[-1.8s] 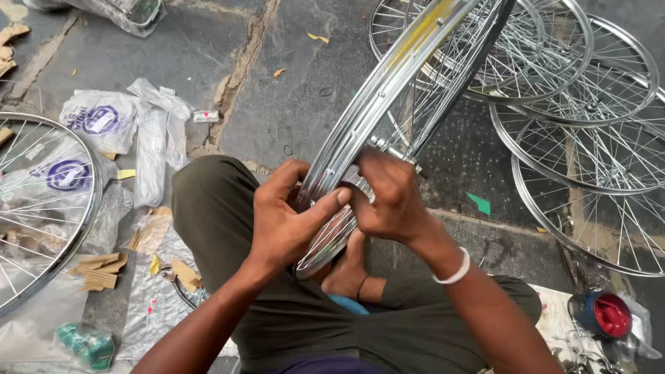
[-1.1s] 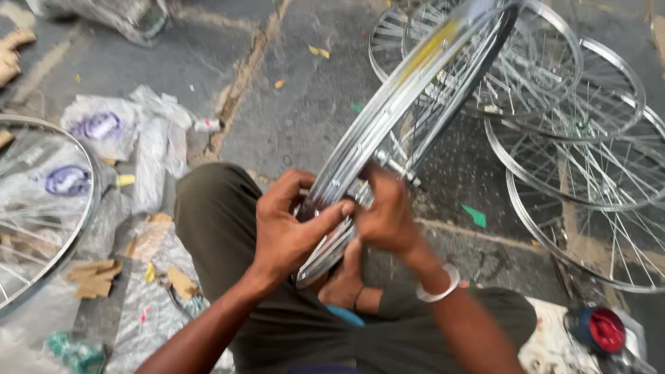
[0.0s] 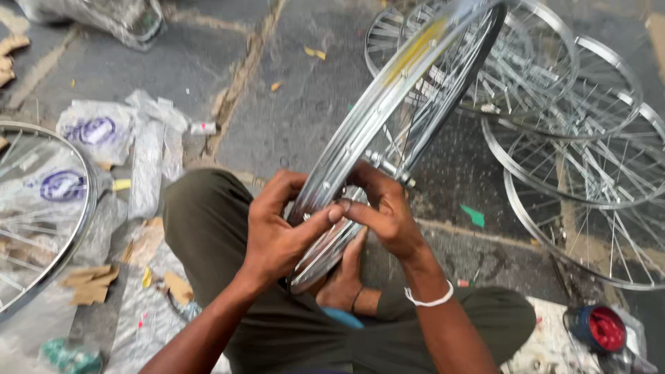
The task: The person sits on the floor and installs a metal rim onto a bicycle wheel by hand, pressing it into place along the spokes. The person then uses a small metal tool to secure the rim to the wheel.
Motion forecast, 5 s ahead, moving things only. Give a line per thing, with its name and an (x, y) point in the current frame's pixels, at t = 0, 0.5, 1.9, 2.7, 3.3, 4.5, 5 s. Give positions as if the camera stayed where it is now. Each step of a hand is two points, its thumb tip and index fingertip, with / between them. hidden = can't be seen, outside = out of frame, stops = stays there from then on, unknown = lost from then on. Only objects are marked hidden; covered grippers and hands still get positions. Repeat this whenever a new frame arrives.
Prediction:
chrome spoked bicycle wheel with yellow mark: (393, 137) (397, 130) (404, 123) (404, 126) (405, 120) (400, 128) (394, 135)
left hand: (337, 210)/(320, 189) (338, 207)/(322, 172) (355, 215)/(335, 178) (354, 216)/(330, 176) (356, 216)/(347, 182) (342, 205)/(325, 172) (341, 216)/(324, 192)
right hand: (345, 212)/(335, 179) (332, 189)/(353, 170) (345, 192)/(367, 177) (339, 198)/(354, 185) (358, 208)/(339, 193) (336, 185)/(343, 164) (351, 198)/(354, 174)

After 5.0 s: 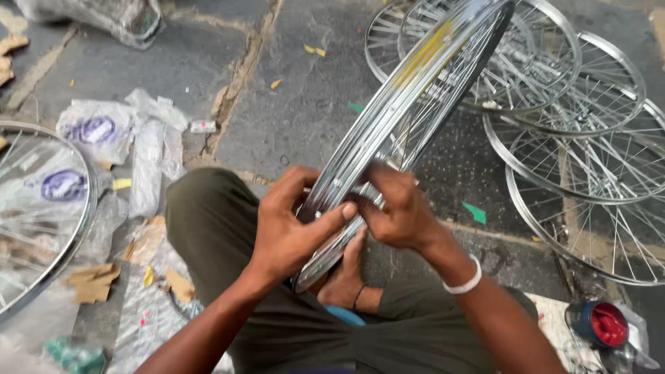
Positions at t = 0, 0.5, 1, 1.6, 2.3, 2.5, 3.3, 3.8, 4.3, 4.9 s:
chrome spoked bicycle wheel with yellow mark: (400, 130) (401, 135) (406, 137) (407, 134) (416, 126) (415, 129) (402, 133) (402, 133) (416, 120) (398, 134)
small metal spoke wrench: (368, 193) hidden hidden (371, 195) (383, 190) (374, 204) (374, 198) hidden hidden hidden
left hand: (347, 210)/(330, 187) (352, 206)/(339, 168) (356, 218)/(350, 182) (361, 210)/(337, 170) (364, 211)/(346, 172) (362, 210)/(346, 172) (362, 214)/(342, 172) (366, 194)/(350, 143) (354, 204)/(338, 163) (349, 207)/(340, 184)
right hand: (357, 192)/(360, 169) (351, 192)/(350, 158) (350, 212)/(365, 192) (348, 193)/(370, 179) (357, 185)/(371, 165) (348, 205)/(371, 183) (345, 183)/(351, 152) (375, 192)/(378, 180) (370, 195)/(364, 162) (344, 199)/(361, 177)

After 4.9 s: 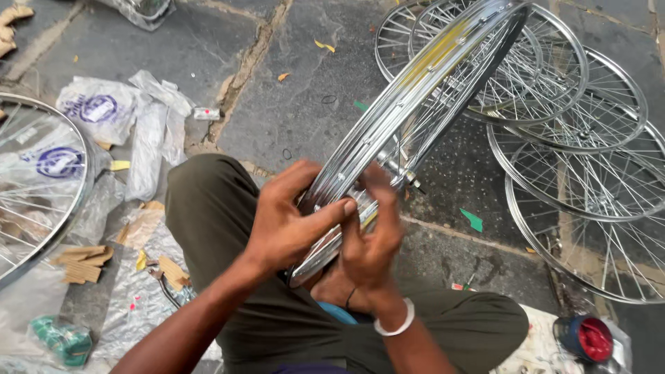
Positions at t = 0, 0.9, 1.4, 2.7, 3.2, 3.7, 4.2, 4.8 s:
chrome spoked bicycle wheel with yellow mark: (407, 135) (416, 128) (426, 138) (428, 141) (428, 141) (428, 142) (421, 133) (407, 138)
left hand: (350, 207)/(342, 182) (363, 218)/(363, 183) (370, 218)/(356, 178) (360, 212)/(354, 172) (355, 208)/(345, 177) (350, 204)/(341, 171) (355, 202)/(338, 175) (370, 209)/(363, 157)
right hand: (346, 198)/(366, 177) (344, 222)/(377, 196) (361, 190)/(384, 165) (341, 188)/(372, 167) (365, 193)/(376, 180) (357, 193)/(361, 164) (356, 191)/(359, 164) (388, 193)/(406, 173)

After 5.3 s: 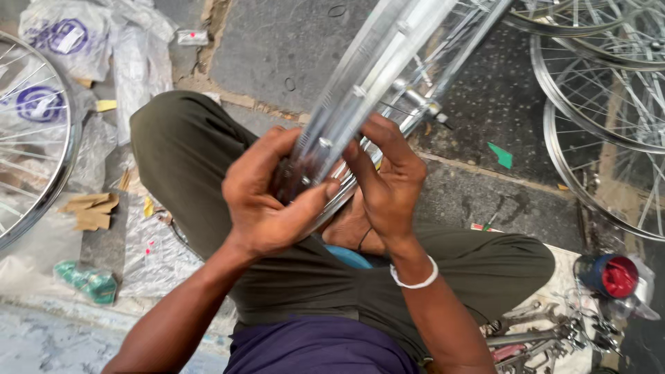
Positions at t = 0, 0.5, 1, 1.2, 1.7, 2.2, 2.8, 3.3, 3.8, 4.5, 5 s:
chrome spoked bicycle wheel with yellow mark: (395, 78) (394, 86) (399, 90) (416, 69) (428, 78) (432, 80) (424, 72) (408, 78) (420, 78) (396, 86) (419, 81)
small metal spoke wrench: hidden (339, 183) hidden hidden hidden (364, 182) hidden hidden hidden hidden hidden
left hand: (329, 185)/(312, 133) (337, 191)/(312, 147) (347, 193)/(337, 144) (344, 192)/(329, 148) (347, 200)/(331, 143) (344, 197)/(319, 143) (352, 177)/(335, 128) (328, 188)/(310, 156) (337, 207)/(330, 168) (338, 204)/(326, 161) (348, 211)/(334, 167)
right hand: (345, 146)/(353, 120) (339, 179)/(322, 136) (326, 190)/(346, 158) (355, 167)/(366, 133) (325, 194)/(339, 169) (329, 174)/(356, 153) (368, 157)/(385, 137) (338, 178)/(334, 142) (337, 189)/(351, 162) (338, 183)/(348, 149) (327, 195)/(353, 171)

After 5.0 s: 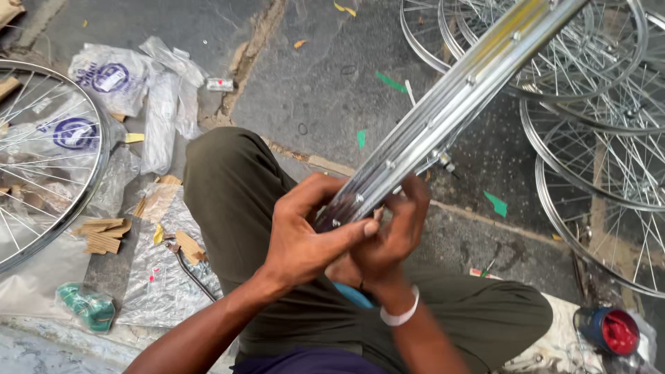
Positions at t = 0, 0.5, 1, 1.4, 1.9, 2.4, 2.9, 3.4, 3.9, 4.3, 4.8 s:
chrome spoked bicycle wheel with yellow mark: (442, 114) (462, 98) (452, 104) (446, 111) (448, 116) (445, 116) (446, 111) (456, 109) (456, 102) (471, 111) (470, 113)
small metal spoke wrench: hidden hidden (390, 180) (384, 181) (377, 184) (391, 192) (392, 193) (392, 193) hidden hidden hidden
left hand: (374, 222)/(361, 184) (388, 193)/(376, 145) (370, 203)/(353, 165) (365, 199)/(349, 159) (363, 200)/(348, 154) (375, 212)/(361, 180) (374, 210)/(369, 162) (376, 213)/(360, 160) (399, 191)/(383, 139) (382, 214)/(371, 172) (378, 209)/(368, 177)
right hand: (356, 207)/(378, 188) (402, 176)/(415, 159) (371, 180)/(371, 147) (375, 180)/(373, 159) (354, 176)/(372, 160) (385, 190)/(383, 164) (367, 194)/(381, 168) (362, 178)/(392, 163) (413, 182)/(429, 165) (393, 202)/(391, 159) (385, 200)/(377, 166)

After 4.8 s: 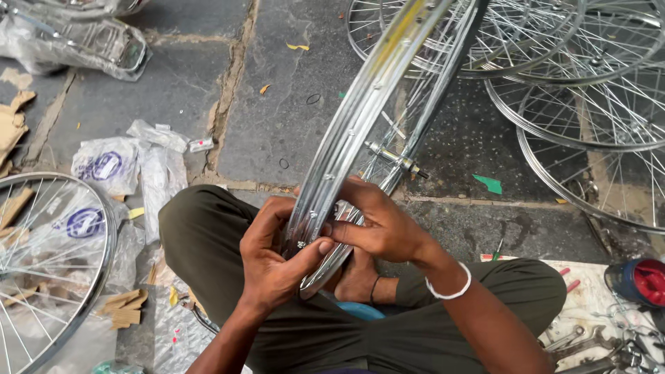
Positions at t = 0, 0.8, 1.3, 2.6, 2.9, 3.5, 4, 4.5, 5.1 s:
chrome spoked bicycle wheel with yellow mark: (384, 130) (381, 121) (370, 134) (379, 139) (374, 125) (373, 131) (358, 136) (352, 150) (338, 160)
left hand: (327, 242)/(312, 214) (331, 237)/(312, 215) (330, 239)/(320, 198) (341, 252)/(325, 203) (338, 231)/(318, 178) (322, 259)/(297, 226) (313, 248)/(286, 223) (318, 252)/(301, 213) (300, 236)/(286, 208)
right hand: (329, 233)/(310, 204) (348, 218)/(355, 205) (335, 218)/(345, 186) (335, 221)/(366, 194) (358, 216)/(364, 188) (335, 245)/(313, 219) (312, 237)/(300, 208) (301, 250)/(315, 221) (296, 221)/(293, 196)

